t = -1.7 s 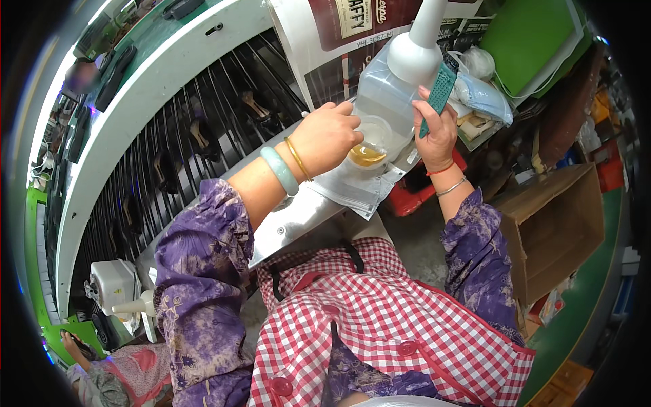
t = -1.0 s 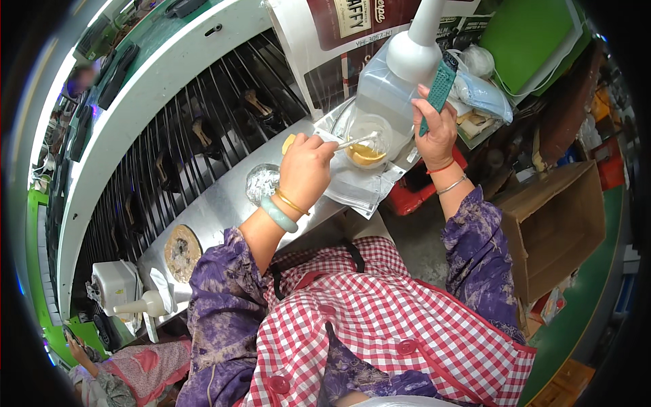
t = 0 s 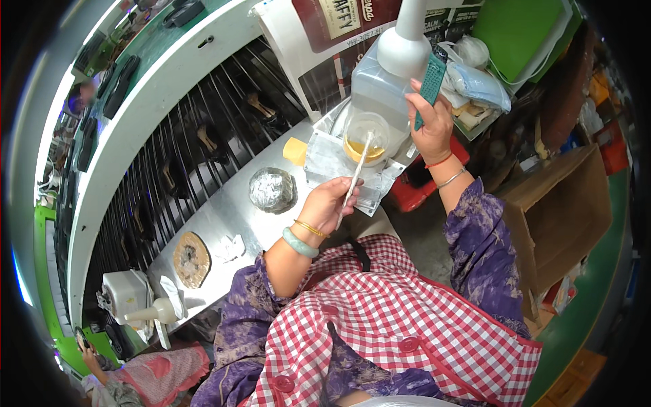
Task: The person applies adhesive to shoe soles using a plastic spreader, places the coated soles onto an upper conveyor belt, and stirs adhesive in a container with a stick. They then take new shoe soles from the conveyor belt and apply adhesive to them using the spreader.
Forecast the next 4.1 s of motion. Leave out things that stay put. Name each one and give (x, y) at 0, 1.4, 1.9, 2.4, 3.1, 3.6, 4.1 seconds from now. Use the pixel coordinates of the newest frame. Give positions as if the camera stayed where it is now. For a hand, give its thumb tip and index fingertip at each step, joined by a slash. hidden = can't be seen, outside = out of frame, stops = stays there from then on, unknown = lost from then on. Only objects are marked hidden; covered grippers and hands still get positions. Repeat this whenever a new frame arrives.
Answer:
green plastic spreader brush: (430, 88) (347, 157) (205, 228) stops
pair of thin white stirring sticks: (355, 177) (197, 246) (189, 263) (186, 258) (200, 270) (202, 257) (207, 254)
left hand: (348, 178)/(359, 181) (201, 267)/(200, 264) (197, 278)/(191, 272) (196, 274)/(190, 269) (217, 288)/(213, 281) (208, 273)/(203, 261) (216, 275)/(208, 263)
right hand: (412, 102)/(410, 95) (344, 182)/(326, 178) (226, 263)/(206, 245) (225, 270)/(207, 245) (222, 264)/(211, 245) stops

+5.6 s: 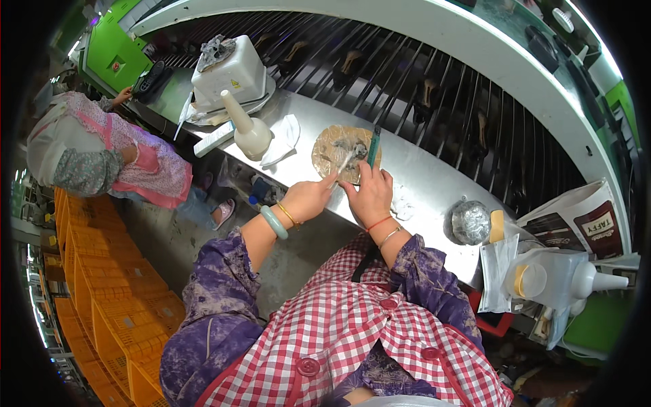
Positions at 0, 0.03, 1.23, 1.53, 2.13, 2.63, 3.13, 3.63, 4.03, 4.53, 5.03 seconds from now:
green plastic spreader brush: (372, 151) (372, 150) (377, 151) (378, 151) (376, 151) (375, 151) (372, 150) (387, 160) (468, 217) (471, 229) (468, 230)
pair of thin white stirring sticks: (343, 165) (343, 165) (333, 174) (325, 185) (299, 171) (301, 171) (303, 158) (307, 164) (287, 169) stops
left hand: (327, 192)/(336, 172) (327, 193)/(335, 173) (305, 200)/(321, 177) (296, 199)/(314, 180) (290, 174)/(292, 180) (290, 178)/(291, 174) (286, 170)/(292, 158) (299, 176)/(295, 167) unknown
right hand: (345, 183)/(360, 164) (345, 183)/(360, 164) (347, 182)/(363, 163) (348, 183)/(363, 164) (349, 183)/(362, 165) (350, 183)/(363, 165) (348, 182)/(361, 165) (363, 190)/(371, 173) (431, 237)/(443, 225) (439, 246)/(450, 236) (439, 242)/(453, 232)

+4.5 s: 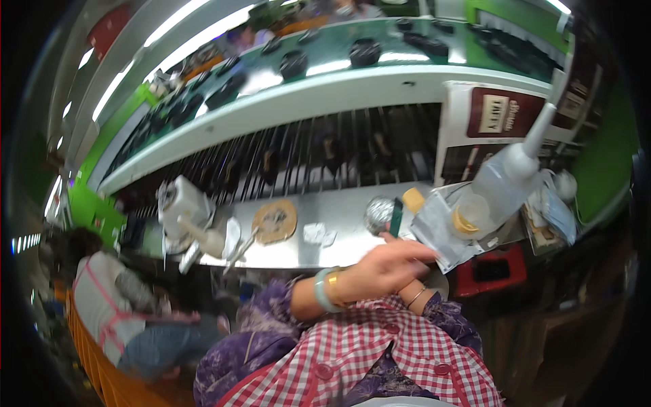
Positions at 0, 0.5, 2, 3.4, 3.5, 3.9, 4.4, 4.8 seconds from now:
green plastic spreader brush: (396, 219) (391, 220) (395, 225) (457, 214) (460, 219) (467, 231) (464, 231) (481, 216)
black rubber shoe sole: (365, 49) (365, 49) (368, 47) (330, 219) (328, 214) (328, 214) (328, 214) (330, 222)
black rubber shoe sole: (365, 58) (365, 58) (371, 54) (328, 226) stops
small yellow sponge piece: (413, 199) (413, 199) (413, 199) (413, 199) (413, 199) (409, 207) (433, 197) (433, 197)
left hand: (418, 270)/(433, 255) (305, 233)/(309, 225) (376, 66)/(358, 49) (342, 239)/(328, 218) (358, 231)/(352, 212) (401, 207)/(401, 198) (377, 210)/(374, 196) (329, 249)/(313, 219)
right hand: (382, 250)/(381, 235) (378, 246)/(378, 230) (381, 248)/(383, 233) (447, 227)/(442, 211) (450, 230)/(448, 213) (455, 244)/(453, 227) (463, 243)/(466, 222) (488, 213)/(486, 208)

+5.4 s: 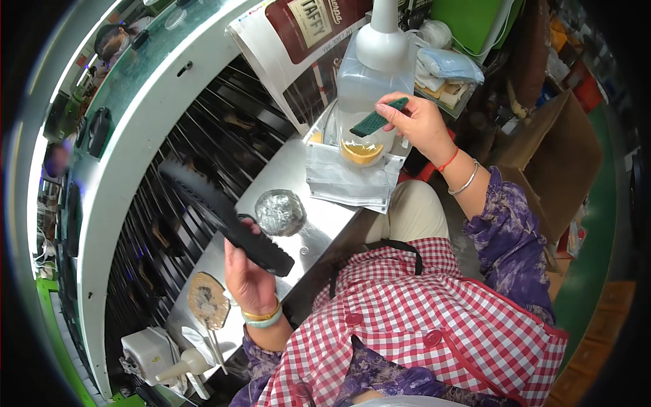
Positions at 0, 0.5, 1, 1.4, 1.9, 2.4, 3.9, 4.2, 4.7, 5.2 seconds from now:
green plastic spreader brush: (377, 118) (383, 134) (381, 145) (319, 189) (318, 230) (319, 250) (369, 137) (385, 134) (373, 154) (314, 178)
black rubber shoe sole: (226, 217) (300, 211) (300, 216) (303, 219) (281, 210) (298, 223) (248, 223) (291, 253) (283, 215) (294, 217)
left hand: (236, 249)/(232, 216) (287, 239)/(305, 213) (271, 233)/(298, 211) (263, 241)/(305, 212) (251, 232)/(287, 200) (254, 231)/(299, 203) (234, 250)/(248, 220) (250, 272)/(288, 248) (255, 238)/(285, 210) (274, 252)/(305, 213)
right hand: (379, 109)/(376, 107) (388, 124)/(384, 124) (398, 126)/(389, 134) (332, 170)/(322, 172) (328, 216)/(320, 215) (321, 231)/(315, 233) (387, 109)/(377, 113) (393, 121)/(388, 120) (396, 132)/(384, 138) (333, 162)/(318, 161)

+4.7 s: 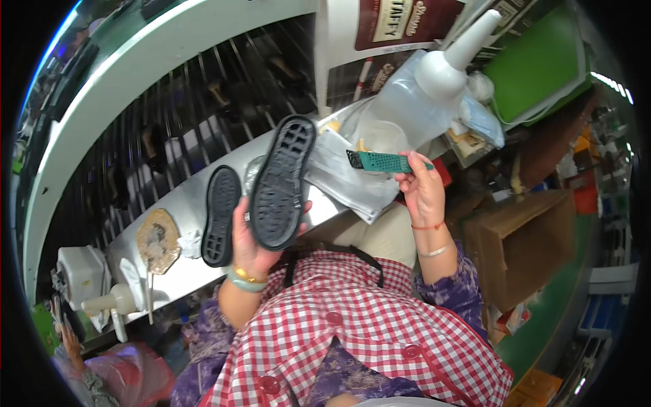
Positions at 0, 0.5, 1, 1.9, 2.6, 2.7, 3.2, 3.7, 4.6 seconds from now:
green plastic spreader brush: (387, 163) (333, 161) (304, 199) (290, 235) (309, 233) (326, 226) (300, 240) (288, 187) (333, 182)
black rubber shoe sole: (282, 183) (295, 190) (283, 173) (303, 212) (295, 243) (292, 244) (280, 237) (232, 189) (230, 221)
left hand: (241, 195)/(282, 179) (258, 216)/(303, 190) (245, 195)/(278, 179) (260, 196)/(303, 207) (265, 207)/(294, 228) (261, 206)/(290, 229) (248, 204)/(286, 226) (239, 229)/(223, 175) (272, 230)/(248, 191)
right hand: (416, 153)/(402, 153) (358, 154)/(342, 147) (323, 197)/(309, 188) (297, 217)/(287, 223) (306, 218)/(304, 225) (325, 212)/(323, 216) (316, 250)/(306, 240) (294, 183)/(291, 175) (343, 165)/(337, 169)

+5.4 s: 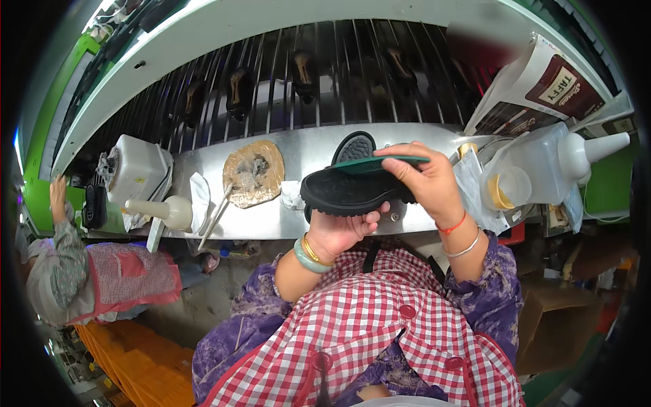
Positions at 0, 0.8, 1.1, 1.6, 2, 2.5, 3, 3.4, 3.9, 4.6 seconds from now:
green plastic spreader brush: (374, 164) (443, 159) (466, 162) (450, 176) (451, 202) (453, 232) (520, 235) (532, 235) (532, 202) (513, 195)
black rubber shoe sole: (361, 188) (366, 185) (400, 201) (413, 211) (417, 209) (416, 205) (482, 198) hidden hidden hidden
black rubber shoe sole: (350, 153) (350, 153) (350, 153) (350, 153) (350, 153) (350, 153) (350, 153) (340, 160) (332, 167) (416, 173)
left hand: (332, 175)/(378, 179) (322, 167)/(379, 177) (356, 179)/(402, 185) (402, 231)/(400, 183) (406, 228)/(400, 179) (404, 216)/(398, 173) (458, 207)/(465, 159) (586, 91)/(580, 84) (326, 199)/(304, 176) (403, 195)/(419, 171)
right hand: (391, 163)/(383, 153) (452, 158)/(447, 152) (474, 156)/(472, 154) (457, 169)/(456, 169) (464, 193)/(463, 192) (461, 225)/(460, 224) (532, 245)/(529, 236) (545, 251)/(540, 240) (547, 206)/(541, 198) (524, 195)/(519, 190)

